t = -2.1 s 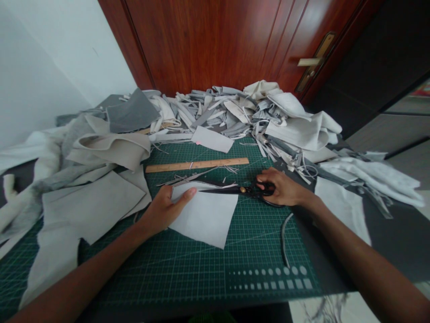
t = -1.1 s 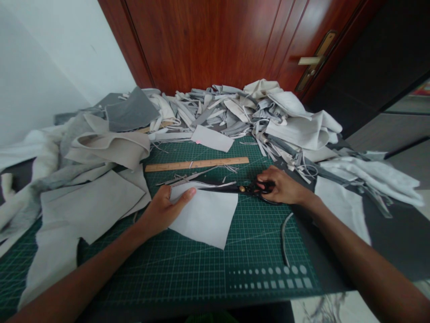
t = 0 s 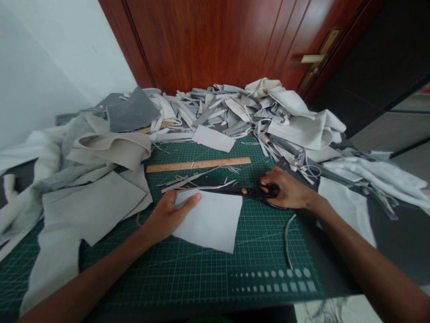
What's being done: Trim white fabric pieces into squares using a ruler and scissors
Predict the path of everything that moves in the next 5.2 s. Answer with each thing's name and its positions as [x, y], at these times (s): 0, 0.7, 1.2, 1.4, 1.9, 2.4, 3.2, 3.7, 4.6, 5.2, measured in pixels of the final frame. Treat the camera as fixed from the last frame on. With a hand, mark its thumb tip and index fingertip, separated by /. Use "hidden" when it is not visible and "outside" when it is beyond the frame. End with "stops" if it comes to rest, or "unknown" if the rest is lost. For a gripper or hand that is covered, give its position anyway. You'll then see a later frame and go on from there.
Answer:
black tailor scissors: [244, 191] [241, 196] [241, 195] [241, 195] [240, 195] [240, 195] [240, 195] [241, 195] [236, 199] [231, 203]
white fabric square: hidden [209, 226] [210, 226] [210, 226] [210, 226] [209, 225] [210, 225] [210, 226] [211, 232] [212, 234]
right hand: [265, 198]/[270, 195] [262, 201]/[266, 197] [261, 199]/[266, 196] [261, 199]/[266, 196] [261, 198]/[266, 196] [260, 197]/[265, 196] [259, 196]/[265, 197] [259, 196]/[266, 197] [258, 204]/[266, 202] [253, 206]/[260, 203]

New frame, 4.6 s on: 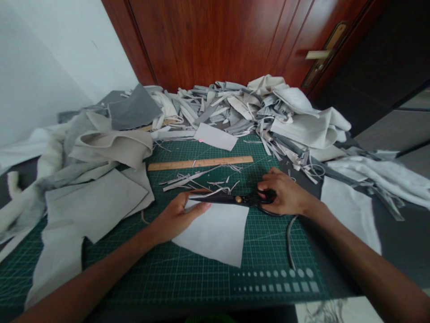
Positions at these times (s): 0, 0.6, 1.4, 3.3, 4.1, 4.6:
black tailor scissors: [239, 198] [233, 202] [235, 199] [275, 148] stops
white fabric square: [213, 231] [214, 233] [215, 233] hidden [205, 159] [209, 125]
left hand: [210, 202]/[208, 193] [211, 206]/[218, 201] [213, 206]/[220, 203] unknown
right hand: [261, 204]/[268, 202] [256, 205]/[262, 202] [254, 199]/[264, 202] [262, 172]/[263, 182] stops

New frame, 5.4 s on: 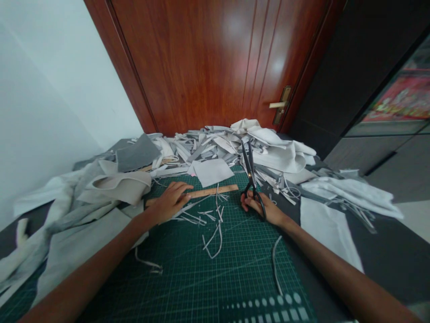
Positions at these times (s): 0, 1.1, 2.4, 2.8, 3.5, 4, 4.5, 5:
black tailor scissors: [251, 179] [245, 185] [229, 216] [226, 217] [281, 161] [243, 178] [246, 173] [264, 164]
bunch of thin fabric trimmings: [189, 214] [201, 224] [169, 223] [169, 223] [169, 223] [203, 209] [225, 199] [243, 168]
long curled fabric sliver: [214, 244] [214, 244] [214, 212] [212, 214] [277, 139] hidden hidden hidden
left hand: [193, 196]/[196, 191] [204, 232]/[211, 220] [163, 188]/[170, 188] [161, 188]/[166, 187] [159, 180]/[167, 186] [209, 216]/[205, 202] [208, 197]/[210, 197] [237, 170]/[239, 160]
right hand: [244, 198]/[245, 207] [240, 205]/[243, 207] [250, 217]/[255, 213] [247, 222]/[257, 224] [268, 178]/[271, 189] [253, 196]/[256, 193] [254, 190]/[257, 192] [262, 182]/[264, 184]

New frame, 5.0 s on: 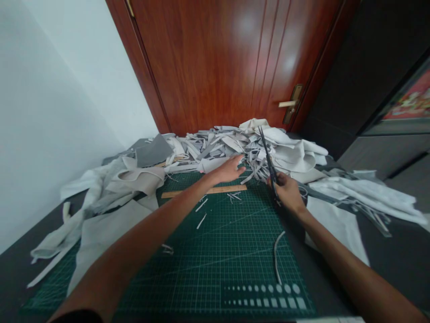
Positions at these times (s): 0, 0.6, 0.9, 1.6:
black tailor scissors: [269, 161] [241, 181] [246, 178] [267, 166]
large off-white fabric piece: [136, 180] [135, 187] [146, 196] [179, 226]
left hand: [243, 168]/[245, 158] [153, 177]/[155, 175] unknown
right hand: [267, 179]/[269, 182] [253, 194]/[257, 192] [258, 191]/[261, 188] [260, 183]/[264, 189]

